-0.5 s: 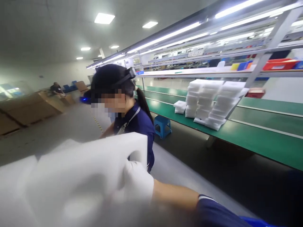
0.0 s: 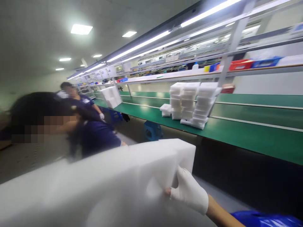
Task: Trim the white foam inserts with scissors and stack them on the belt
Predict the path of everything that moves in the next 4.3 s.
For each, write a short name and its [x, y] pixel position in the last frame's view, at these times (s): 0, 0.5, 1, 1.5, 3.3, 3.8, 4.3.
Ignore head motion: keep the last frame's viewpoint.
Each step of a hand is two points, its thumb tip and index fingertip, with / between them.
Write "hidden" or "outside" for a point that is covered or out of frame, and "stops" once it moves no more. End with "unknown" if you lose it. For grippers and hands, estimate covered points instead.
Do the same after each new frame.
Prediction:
white foam insert bunch, two holes wide: hidden hidden [132, 113] [124, 105] [124, 96] hidden hidden
white foam insert bunch, three holes wide: [133, 183] [184, 133] [161, 114] [145, 108] [131, 103] [128, 101] [129, 102]
right hand: [163, 187]/[162, 171] [192, 138]/[194, 138] [164, 115]/[164, 114] [146, 108]/[150, 108] [131, 104]/[135, 104] [129, 102]/[132, 103] unknown

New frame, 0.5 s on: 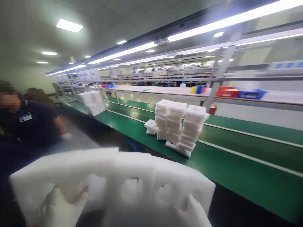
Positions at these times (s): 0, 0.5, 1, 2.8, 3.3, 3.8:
white foam insert bunch, two holes wide: hidden [101, 135] [100, 118] [108, 103] hidden hidden
white foam insert bunch, three holes wide: [163, 189] [140, 139] [125, 123] [114, 113] [111, 111] [111, 111]
right hand: [174, 205]/[177, 202] [144, 142]/[145, 139] [127, 124]/[132, 125] [114, 114]/[119, 115] [111, 113]/[115, 113] unknown

